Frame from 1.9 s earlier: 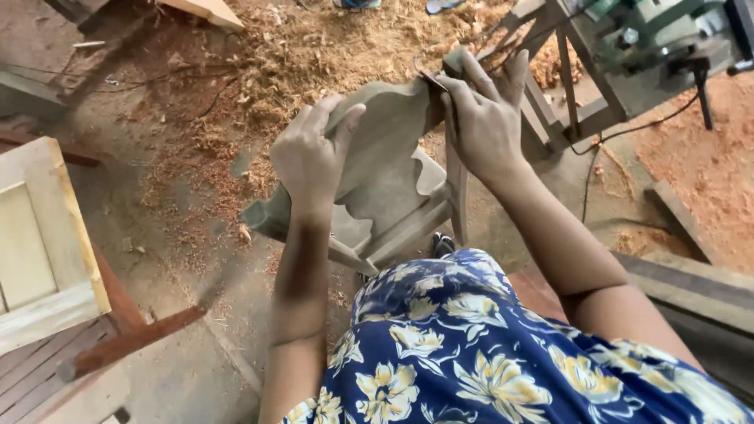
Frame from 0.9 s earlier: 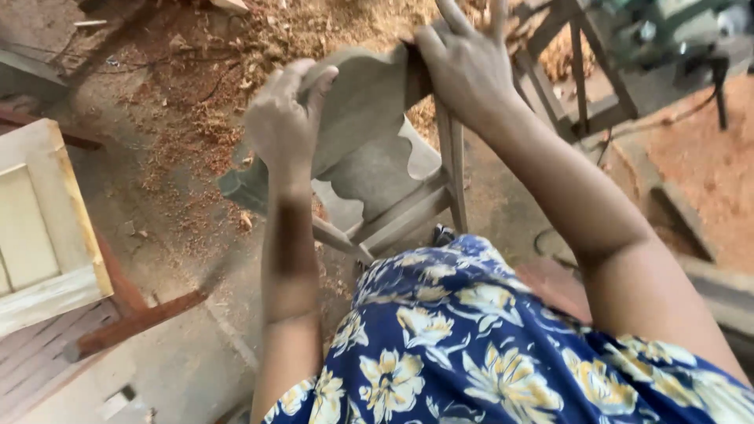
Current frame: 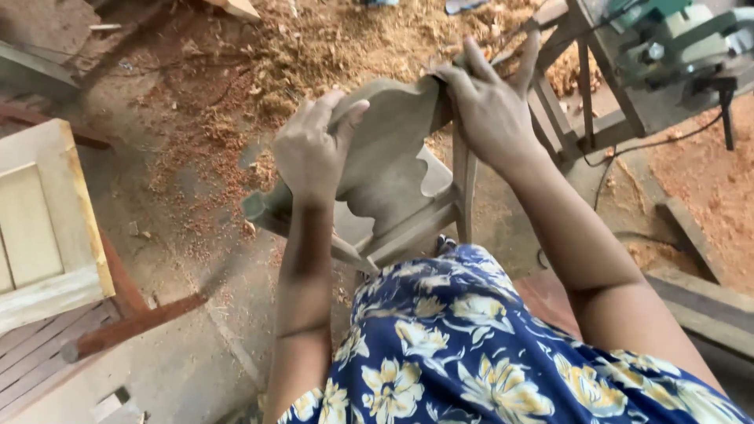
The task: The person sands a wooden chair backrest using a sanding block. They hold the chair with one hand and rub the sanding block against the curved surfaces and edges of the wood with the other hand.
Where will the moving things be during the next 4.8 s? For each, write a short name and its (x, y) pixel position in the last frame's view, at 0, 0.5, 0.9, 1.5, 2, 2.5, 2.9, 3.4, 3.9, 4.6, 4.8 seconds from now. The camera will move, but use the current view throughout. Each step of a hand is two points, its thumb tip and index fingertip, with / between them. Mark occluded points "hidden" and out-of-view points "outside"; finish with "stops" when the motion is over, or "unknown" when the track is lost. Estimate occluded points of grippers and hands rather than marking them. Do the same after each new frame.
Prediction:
wooden chair with carved backrest: (379, 174) (377, 176) (382, 168) (380, 175) (380, 171) (374, 175) (384, 181) (390, 181) (385, 192) (394, 193) (392, 190)
reddish-brown sandpaper block: (434, 74) (432, 84) (430, 76) (456, 45) (425, 67) (468, 57) (445, 53) (444, 55) (447, 53) (456, 61) (464, 78)
left hand: (365, 112)/(341, 98) (358, 107)/(339, 96) (355, 103)/(336, 93) (370, 121)/(348, 107) (363, 114)/(341, 100) (359, 111)/(336, 99) (363, 115)/(341, 102) (366, 119)/(346, 104) (375, 124)/(349, 113) stops
right hand: (461, 92)/(437, 65) (460, 100)/(437, 76) (467, 87)/(455, 93) (470, 69)/(453, 54) (462, 92)/(438, 70) (474, 78)/(474, 50) (448, 62)/(460, 38) (439, 56)/(454, 59) (451, 73)/(459, 63) (454, 70)/(462, 56) (459, 81)/(463, 67)

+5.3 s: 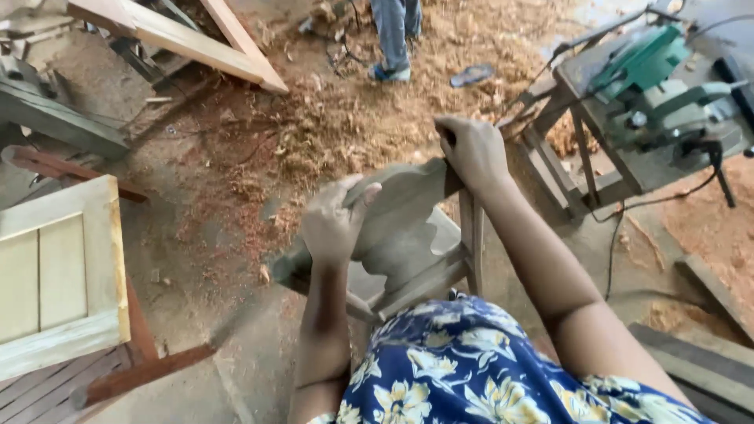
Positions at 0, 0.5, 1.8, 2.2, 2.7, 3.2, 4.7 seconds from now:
reddish-brown sandpaper block: (444, 131) (439, 141) (483, 114) (458, 150) (452, 162) (463, 170) (446, 156)
right hand: (441, 139)/(433, 124) (443, 141)/(433, 132) (497, 113)/(510, 89) (458, 160)/(460, 150) (452, 186)/(450, 158) (451, 176)/(463, 153) (450, 166)/(447, 160)

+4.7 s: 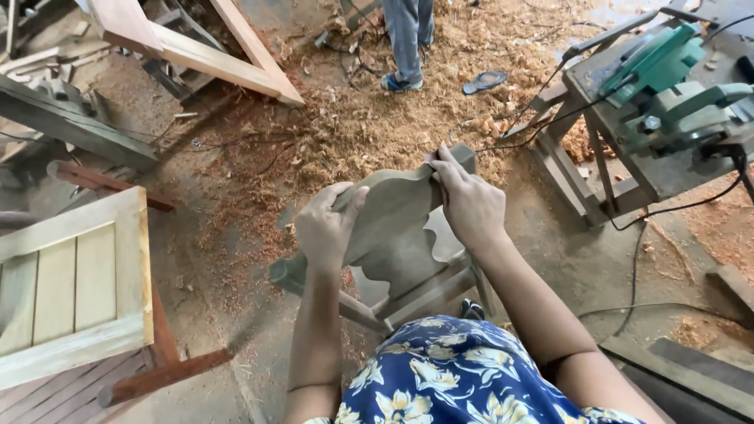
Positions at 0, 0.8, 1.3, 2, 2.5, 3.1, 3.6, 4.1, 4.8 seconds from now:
wooden chair with carved backrest: (386, 247) (399, 240) (416, 230) (409, 229) (398, 244) (389, 242) (388, 232) (389, 235) (394, 239)
reddish-brown sandpaper block: (434, 163) (431, 158) (433, 139) (428, 144) (431, 159) (419, 154) (426, 150) (422, 152) (428, 155)
left hand: (369, 193)/(353, 189) (321, 185)/(336, 198) (315, 184)/(335, 189) (327, 184)/(340, 200) (348, 174)/(353, 195) (340, 171)/(343, 193) (338, 166)/(340, 187) (339, 169)/(341, 191) (343, 175)/(345, 197)
right hand: (438, 173)/(435, 166) (441, 177)/(430, 158) (449, 165)/(434, 144) (445, 158)/(435, 151) (448, 173)/(436, 156) (436, 164)/(424, 152) (442, 178)/(431, 153) (438, 164)/(427, 153) (443, 180)/(437, 155)

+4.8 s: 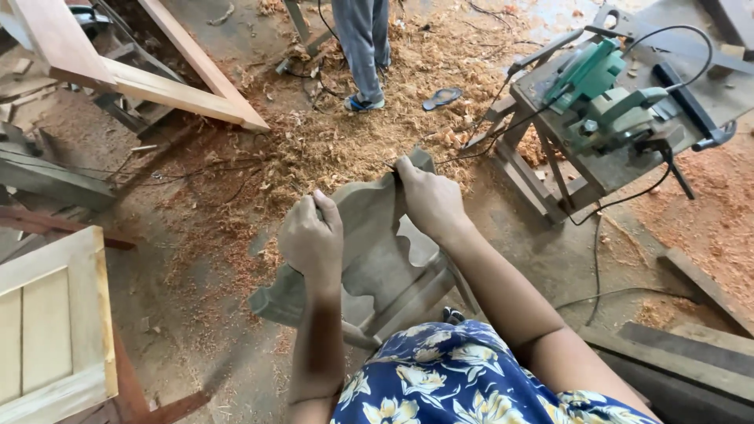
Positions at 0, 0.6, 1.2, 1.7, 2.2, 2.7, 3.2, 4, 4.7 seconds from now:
reddish-brown sandpaper block: (396, 170) (388, 169) (393, 172) (391, 167) (388, 165) (395, 176) (389, 172) (397, 165) (372, 180)
right hand: (412, 192)/(404, 169) (408, 186)/(396, 168) (409, 184)/(400, 170) (411, 186)/(403, 173) (403, 179)/(394, 169) (397, 187)/(397, 173) (398, 183)/(387, 166) (398, 182)/(390, 170) (379, 193)/(369, 174)

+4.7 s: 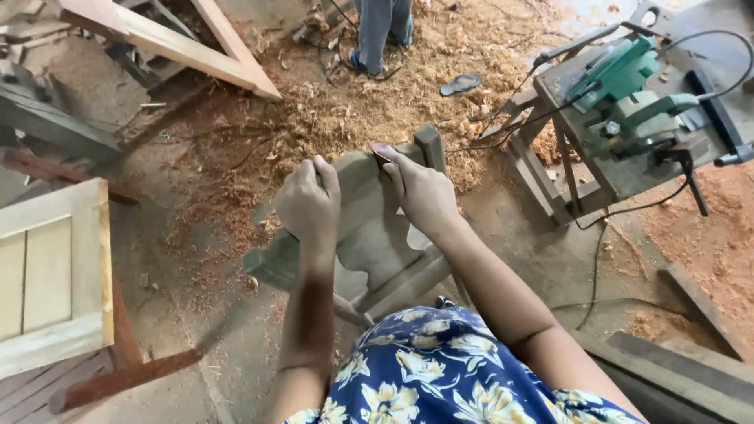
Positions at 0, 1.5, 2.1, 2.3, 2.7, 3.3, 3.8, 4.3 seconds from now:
reddish-brown sandpaper block: (382, 155) (380, 159) (386, 156) (385, 161) (384, 166) (386, 161) (384, 162) (411, 141)
left hand: (317, 158)/(320, 184) (323, 165)/(326, 187) (327, 172)/(329, 191) (329, 171)/(330, 191) (329, 171)/(329, 192) (327, 172)/(329, 193) (324, 167)/(326, 189) (322, 167)/(324, 184)
right hand: (387, 170)/(379, 149) (396, 176)/(383, 158) (413, 182)/(388, 158) (401, 182)/(387, 162) (406, 187)/(386, 164) (415, 187)/(387, 161) (394, 181)/(379, 157) (421, 161)/(409, 140)

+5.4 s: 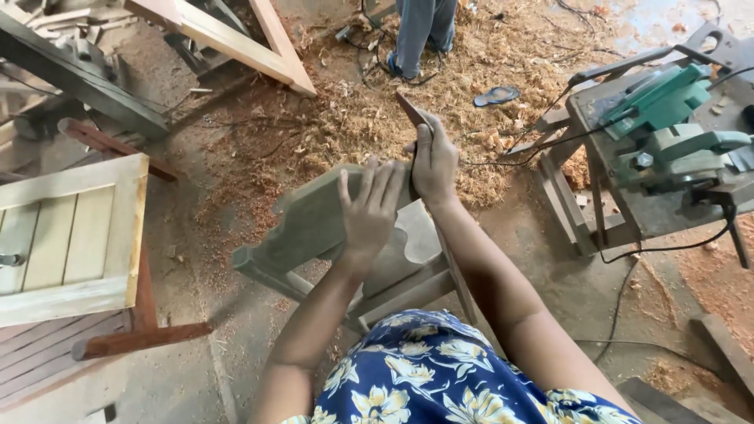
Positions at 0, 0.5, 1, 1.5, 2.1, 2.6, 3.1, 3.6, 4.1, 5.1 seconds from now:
wooden chair with carved backrest: (353, 241) (359, 238) (379, 232) (367, 233) (357, 209) (341, 196) (359, 204) (378, 222) (379, 223) (353, 226)
reddish-brown sandpaper block: (412, 112) (407, 108) (404, 110) (394, 144) (380, 130) (373, 120) (379, 126) (398, 134) (404, 137) (442, 97)
left hand: (395, 184)/(399, 163) (401, 175)/(408, 160) (385, 144)/(381, 149) (326, 115)/(325, 138) (321, 102)/(319, 132) (311, 87)/(310, 116) (311, 95)/(311, 120) (304, 115)/(307, 133) (310, 122)/(311, 137) (324, 120)/(323, 138)
right hand: (421, 127)/(413, 112) (418, 125)/(408, 109) (411, 125)/(405, 107) (405, 159)/(396, 143) (387, 143)/(380, 130) (384, 135)/(373, 121) (375, 133)/(378, 124) (397, 148)/(394, 131) (415, 153)/(400, 134) (462, 107)/(448, 96)

